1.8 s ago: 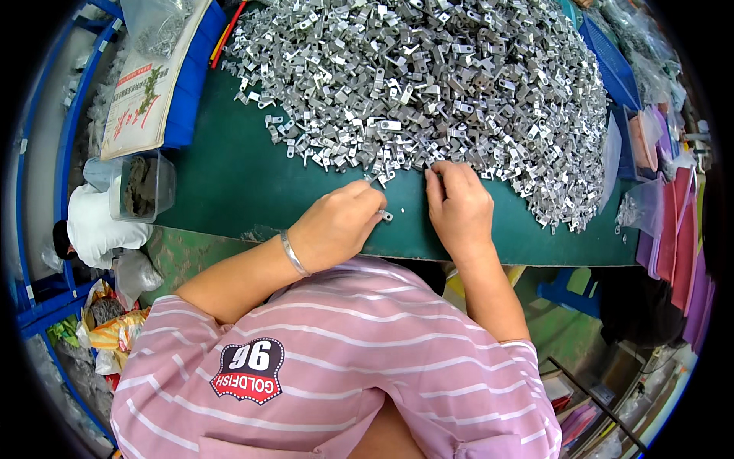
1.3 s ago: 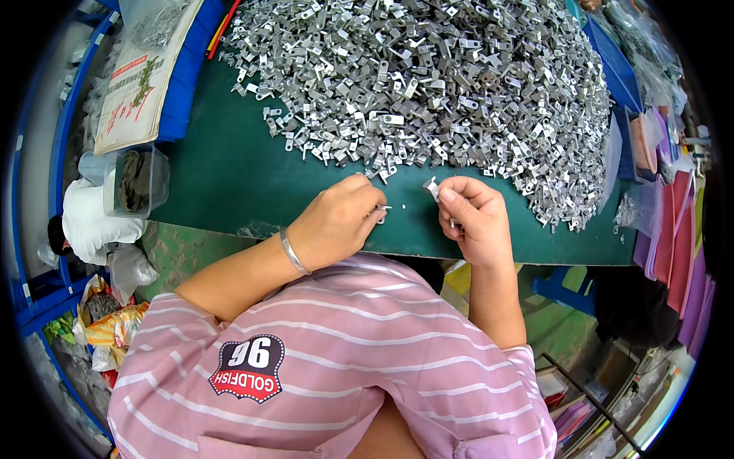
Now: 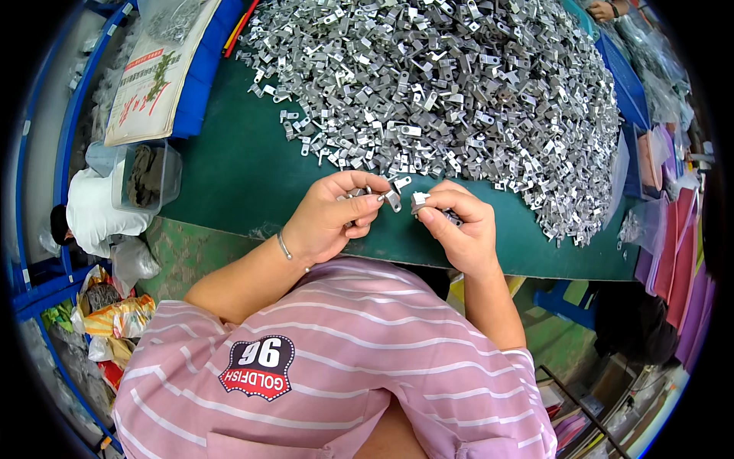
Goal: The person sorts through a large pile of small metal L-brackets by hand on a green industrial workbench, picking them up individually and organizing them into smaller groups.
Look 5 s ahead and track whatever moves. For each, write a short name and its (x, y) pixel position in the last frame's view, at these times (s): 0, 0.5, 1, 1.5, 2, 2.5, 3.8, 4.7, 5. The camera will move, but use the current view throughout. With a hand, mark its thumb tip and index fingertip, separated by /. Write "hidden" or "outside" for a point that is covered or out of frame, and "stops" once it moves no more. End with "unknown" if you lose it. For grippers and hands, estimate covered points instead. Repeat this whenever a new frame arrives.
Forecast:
handful of metal L-brackets: (360, 195) (371, 227) (362, 193) (348, 215) (330, 201) (356, 172) hidden hidden hidden
handful of metal L-brackets: (445, 213) (440, 200) (449, 219) (461, 217) (423, 201) (405, 204) hidden hidden hidden
left hand: (375, 200)/(384, 188) (383, 231)/(384, 222) (378, 199)/(377, 189) (363, 189)/(374, 199) (338, 173)/(349, 183) (386, 171)/(389, 164) (299, 149)/(303, 126) (331, 184)/(332, 172) (340, 183)/(342, 175)
right hand: (420, 214)/(420, 208) (414, 195)/(415, 187) (434, 185)/(428, 196) (452, 187)/(443, 194) (400, 193)/(402, 185) (426, 162)/(394, 167) (492, 207)/(481, 196) (395, 174)/(391, 159) (395, 183)/(396, 171)

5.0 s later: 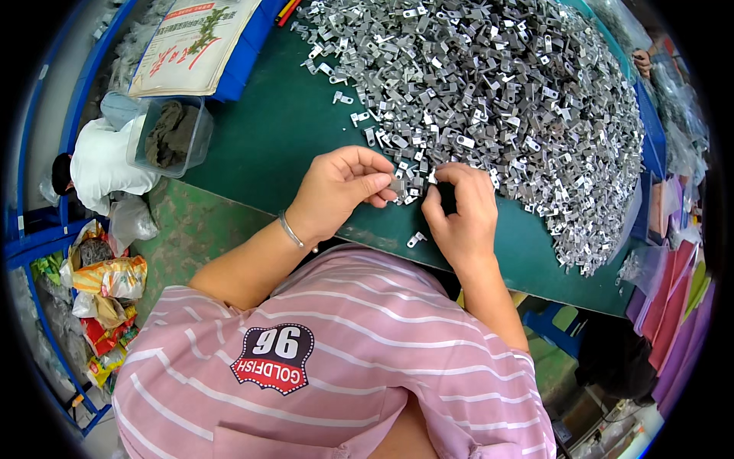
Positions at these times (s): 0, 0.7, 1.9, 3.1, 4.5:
handful of metal L-brackets: hidden (359, 176) (380, 178) hidden (373, 184)
handful of metal L-brackets: hidden (469, 205) (442, 199) hidden (450, 200)
left hand: (385, 178)/(387, 170) (368, 188)/(378, 168) (400, 183)/(409, 166) (389, 185)/(394, 173) (398, 190)/(397, 181)
right hand: (438, 187)/(443, 176) (464, 205)/(464, 184) (456, 198)/(457, 183) (433, 184)/(428, 173) (455, 207)/(465, 203)

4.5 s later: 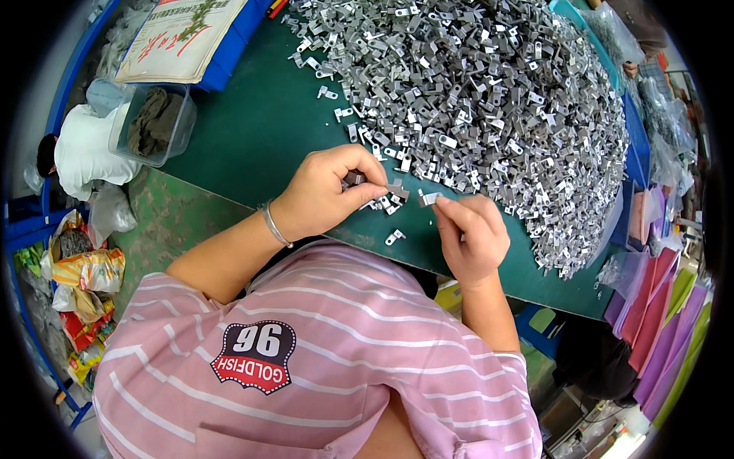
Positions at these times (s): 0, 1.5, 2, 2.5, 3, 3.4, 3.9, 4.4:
handful of metal L-brackets: (354, 180) (351, 184) (352, 189) (353, 182) (355, 174) (361, 187) (353, 201) (344, 182)
handful of metal L-brackets: (431, 200) (437, 210) (421, 213) (443, 212) (464, 232) (453, 220) (440, 208) (429, 200)
left hand: (379, 187)/(379, 179) (369, 165)/(372, 177) (379, 210)/(364, 197) (382, 208)/(380, 191) (377, 182)/(375, 183) (367, 170)/(382, 169) (371, 167)/(379, 179) (351, 147)/(359, 155)
right hand: (436, 206)/(446, 203) (447, 199)/(441, 192) (413, 216)/(415, 205) (439, 216)/(430, 206) (465, 218)/(450, 224) (417, 200)/(413, 190) (424, 205)/(416, 205) (417, 186)/(407, 166)

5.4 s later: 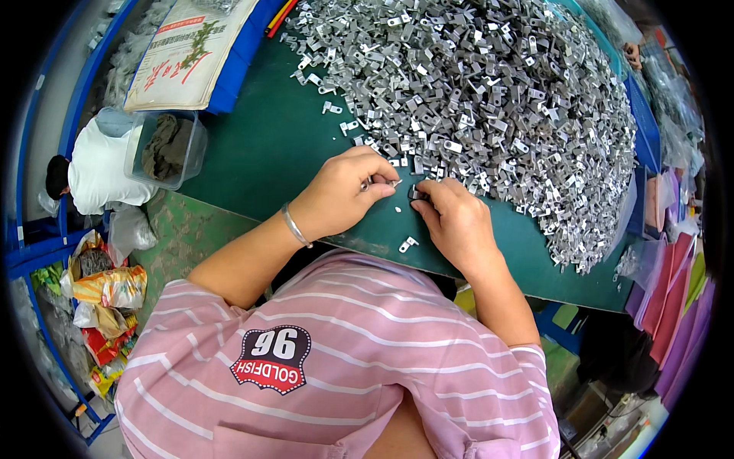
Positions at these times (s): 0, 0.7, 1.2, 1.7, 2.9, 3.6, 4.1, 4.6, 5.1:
handful of metal L-brackets: (367, 184) (360, 171) (361, 182) (362, 194) (365, 198) (370, 153) (358, 194) (352, 203) (359, 198)
handful of metal L-brackets: (420, 195) (454, 201) (489, 234) (525, 270) hidden hidden hidden hidden hidden
handful of metal L-brackets: hidden hidden hidden hidden hidden hidden (445, 214) (449, 218) (429, 204)
left hand: (390, 186)/(393, 179) (387, 180)/(386, 177) (395, 176)/(396, 166) (377, 167)/(389, 180) (384, 166)/(386, 178) (383, 153)/(379, 143) (383, 180)/(385, 182) (367, 183)/(377, 184) (371, 170)/(378, 179)
right hand: (420, 204)/(425, 191) (430, 186)/(435, 186) (415, 178)/(431, 182) (535, 260)/(520, 258) (429, 402)/(423, 396) (426, 203)/(433, 200) (432, 212)/(439, 205) stops

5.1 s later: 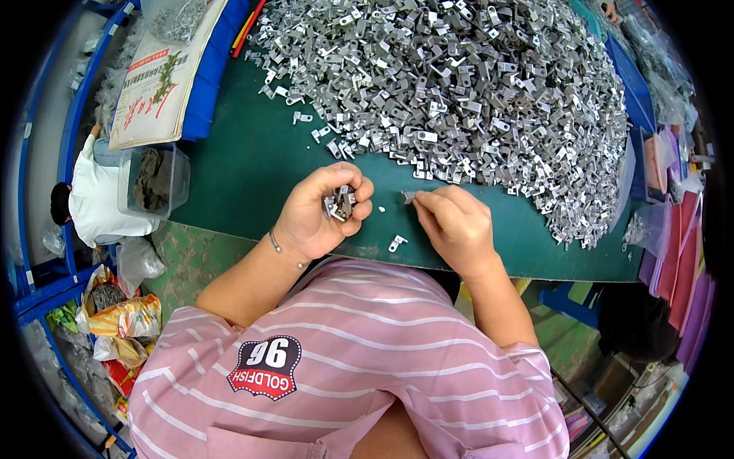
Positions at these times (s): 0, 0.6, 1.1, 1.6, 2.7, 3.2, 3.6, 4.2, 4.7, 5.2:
handful of metal L-brackets: (339, 203) (333, 168) (345, 150) (346, 190) hidden hidden (330, 181) (328, 188) (326, 194) (323, 217)
handful of metal L-brackets: (413, 199) (428, 210) (432, 187) (435, 182) hidden hidden (417, 191) (444, 218) (463, 213) hidden
left hand: (347, 174)/(356, 181) (364, 164)/(362, 153) (374, 150)/(370, 138) (359, 160)/(365, 172) (389, 167)/(397, 156) (380, 174)/(379, 168) (350, 178)/(349, 175) (366, 197)/(363, 191) (351, 197)/(343, 193) (330, 198)/(330, 205)
right hand: (422, 203)/(424, 198) (419, 212)/(419, 205) (416, 177)/(418, 166) (416, 173)/(421, 168) (416, 181)/(415, 160) (419, 183)/(417, 176) (412, 191)/(422, 186) (438, 188)/(422, 197) (476, 184)/(456, 198) (405, 165)/(414, 163)

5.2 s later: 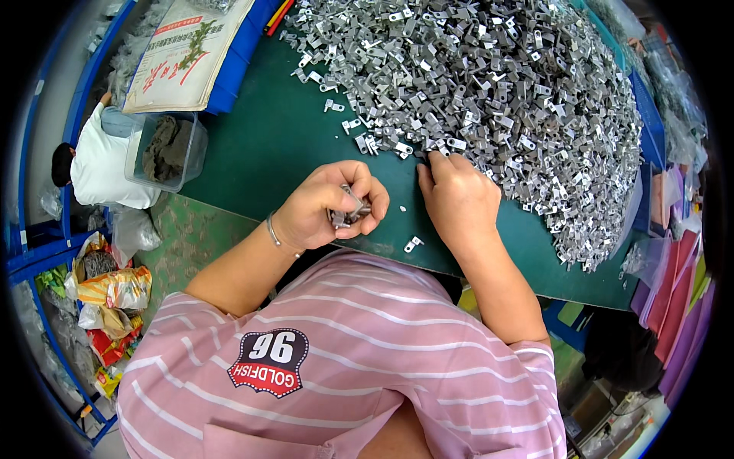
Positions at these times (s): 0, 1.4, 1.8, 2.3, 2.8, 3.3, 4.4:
handful of metal L-brackets: (349, 209) (369, 188) (364, 184) (373, 184) (378, 185) hidden hidden
handful of metal L-brackets: hidden (461, 231) (450, 204) (458, 200) (461, 230) hidden hidden
left hand: (359, 191)/(356, 198) (378, 191)/(380, 184) (387, 189)/(372, 181) (384, 189)/(374, 182) (381, 189)/(374, 182) (372, 195)/(369, 193) (452, 157)/(441, 162)
right hand: (429, 168)/(437, 167) (447, 205)/(437, 207) (424, 197)/(420, 192) (426, 193)/(422, 202) (465, 205)/(446, 215) (400, 174)/(402, 165) (444, 131)/(417, 128)

